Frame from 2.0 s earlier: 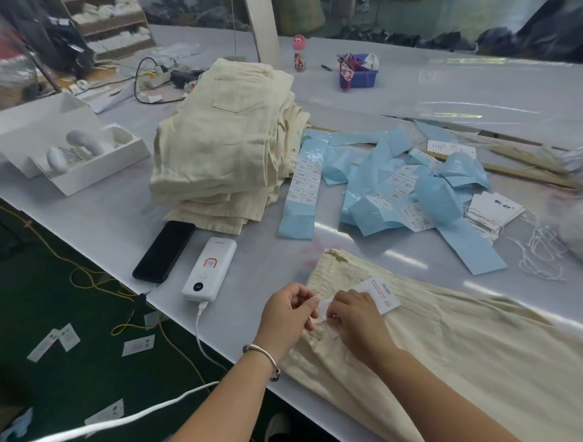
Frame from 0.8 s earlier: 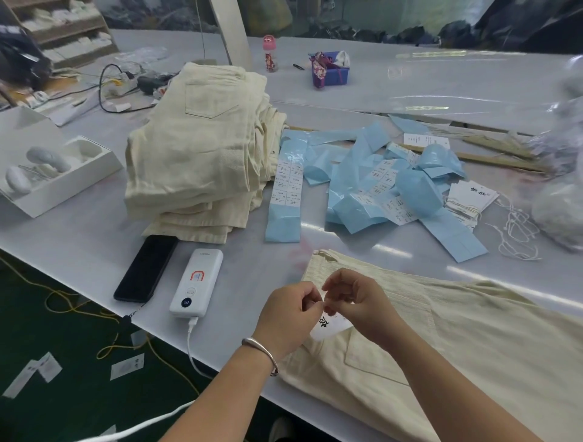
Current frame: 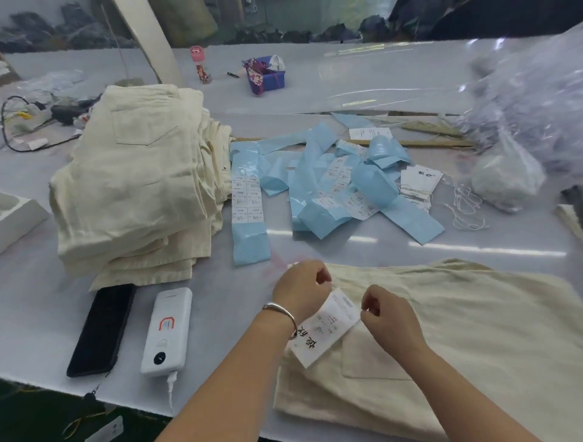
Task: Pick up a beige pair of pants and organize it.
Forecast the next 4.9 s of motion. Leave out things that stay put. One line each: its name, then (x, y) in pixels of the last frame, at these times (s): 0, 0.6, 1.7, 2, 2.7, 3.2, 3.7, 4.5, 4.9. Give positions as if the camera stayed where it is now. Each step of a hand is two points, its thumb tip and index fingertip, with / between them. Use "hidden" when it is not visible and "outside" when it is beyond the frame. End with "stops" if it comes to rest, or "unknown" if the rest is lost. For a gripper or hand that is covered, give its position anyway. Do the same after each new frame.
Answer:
beige pants: (437, 346) (464, 348) hidden outside outside stops
white hang tag: (323, 328) (327, 343) hidden hidden hidden hidden hidden hidden hidden
beige pants: (132, 169) (132, 169) (132, 169) (132, 169) (132, 169) (132, 169) (115, 156) (122, 170) (212, 168)
left hand: (326, 281)/(330, 282) (425, 313)/(411, 289) unknown
right hand: (367, 315)/(365, 312) (457, 375)/(465, 376) unknown

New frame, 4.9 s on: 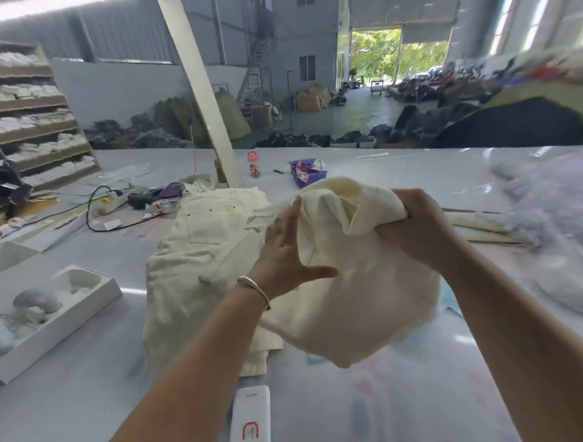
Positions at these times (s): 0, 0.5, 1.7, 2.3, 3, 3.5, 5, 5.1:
beige pants: (346, 273) outside outside outside outside outside outside outside
left hand: (336, 269)/(296, 196) (498, 285)/(468, 276) (511, 424)/(468, 399) (443, 437)/(451, 429) outside/(483, 436) outside/(475, 391) outside/(466, 397) (523, 441)/(485, 403)
right hand: (379, 228)/(367, 223) outside outside outside outside outside (527, 431)/outside (533, 421)/(565, 437)

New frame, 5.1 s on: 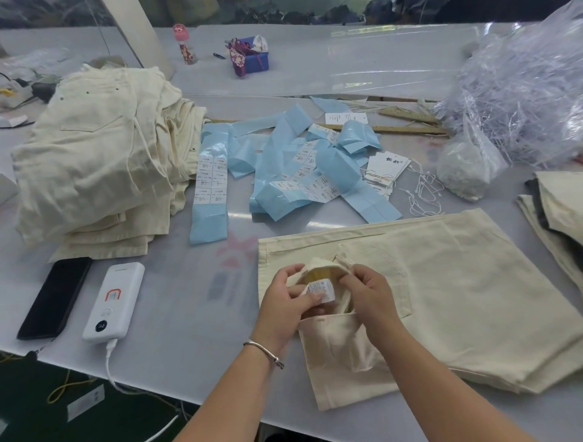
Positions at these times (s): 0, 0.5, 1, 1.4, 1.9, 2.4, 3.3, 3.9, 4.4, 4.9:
long blue label backing strip: (278, 176) (278, 176) (278, 176) (278, 176) (278, 176) (257, 160) (226, 186) (214, 187) (220, 162) (248, 159)
left hand: (320, 294)/(305, 268) (324, 294)/(338, 293) (329, 288)/(332, 290) (265, 251)/(266, 261) (250, 189)/(246, 184) (244, 177)/(253, 165) (208, 187)/(211, 179) (215, 182)/(212, 184) (203, 146)/(208, 143) (232, 153)/(226, 135)
right hand: (343, 281)/(353, 289) (344, 270)/(354, 279) (336, 264)/(351, 276) (290, 242)/(296, 260) (279, 248)/(282, 252) (262, 177)/(262, 179) (285, 177)/(284, 172) (258, 191)/(268, 189) (253, 192)/(251, 167) (261, 198)/(258, 169)

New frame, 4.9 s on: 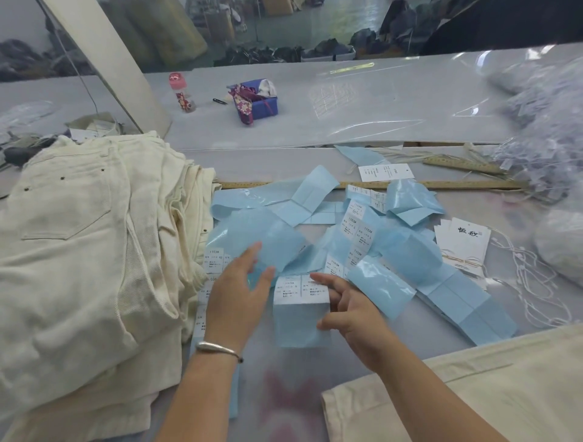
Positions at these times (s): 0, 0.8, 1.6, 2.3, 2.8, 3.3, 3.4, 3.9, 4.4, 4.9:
blue strip with white stickers: (302, 305) (312, 305) (311, 303) (300, 313) (332, 350) stops
small white sticker: (314, 289) (323, 300) (323, 298) (271, 273) outside outside outside outside outside outside
white hang tag: hidden hidden hidden hidden hidden hidden hidden (471, 237) (465, 230) (541, 207)
left hand: (272, 263)/(260, 235) (318, 311)/(313, 302) (317, 302)/(316, 304) (254, 262)/(252, 267) (372, 383)/(343, 351) (510, 381)/(513, 387) (537, 370)/(540, 378) (486, 268)/(497, 254) (511, 253)/(515, 242) (500, 289)/(481, 246)
right hand: (320, 327)/(309, 279) (324, 330)/(314, 268) (324, 323)/(307, 266) (314, 313)/(326, 267) (381, 349)/(389, 353) (545, 381)/(548, 388) (565, 364)/(573, 373) (474, 238)/(483, 218) (458, 244)/(472, 226) (518, 198)/(517, 195)

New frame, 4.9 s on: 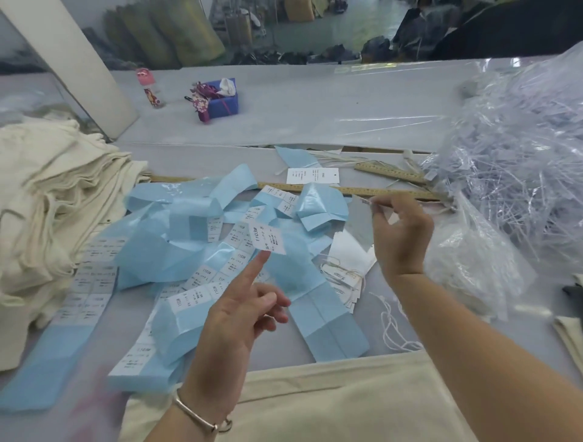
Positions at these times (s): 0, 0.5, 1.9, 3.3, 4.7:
small white sticker: (267, 237) (83, 302) hidden hidden outside
white hang tag: (392, 217) outside outside hidden outside
left hand: (271, 299)/(272, 251) (174, 433)/(91, 318) unknown
right hand: (379, 207)/(374, 203) (212, 377)/(253, 308) outside unknown

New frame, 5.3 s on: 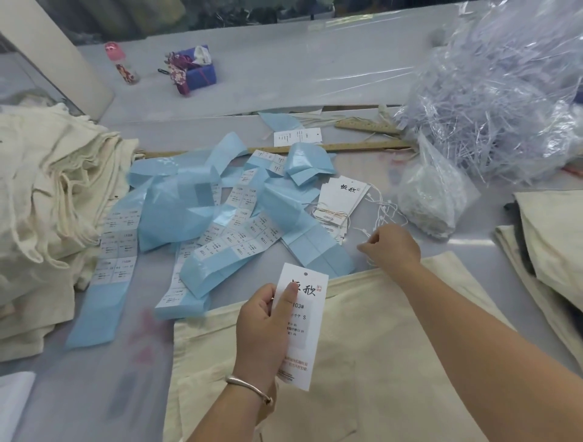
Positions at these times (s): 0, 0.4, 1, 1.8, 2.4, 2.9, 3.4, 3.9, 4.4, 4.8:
beige pants: (355, 365) (355, 365) (355, 365) (355, 365) (355, 365) (355, 365) (355, 365) (355, 365) (370, 410) (352, 395)
small white sticker: (299, 324) (277, 329) (188, 403) outside outside outside hidden hidden hidden hidden
white hang tag: (299, 326) (276, 330) (191, 398) outside outside outside outside outside (377, 440) (257, 333)
white tag string: (378, 223) (373, 209) (301, 289) outside outside outside outside (256, 390) (252, 391) (193, 388)
left hand: (293, 281)/(282, 311) (271, 287)/(271, 307) (168, 371)/(187, 362) outside outside outside outside/(130, 435) (254, 386)/(244, 384) (202, 384)/(186, 348) (189, 383)/(189, 369)
right hand: (366, 248)/(371, 258) (373, 207)/(376, 210) (236, 301)/(239, 295) outside outside outside outside (266, 401)/(262, 397) (250, 387)/(246, 402) (193, 389)/(191, 396)

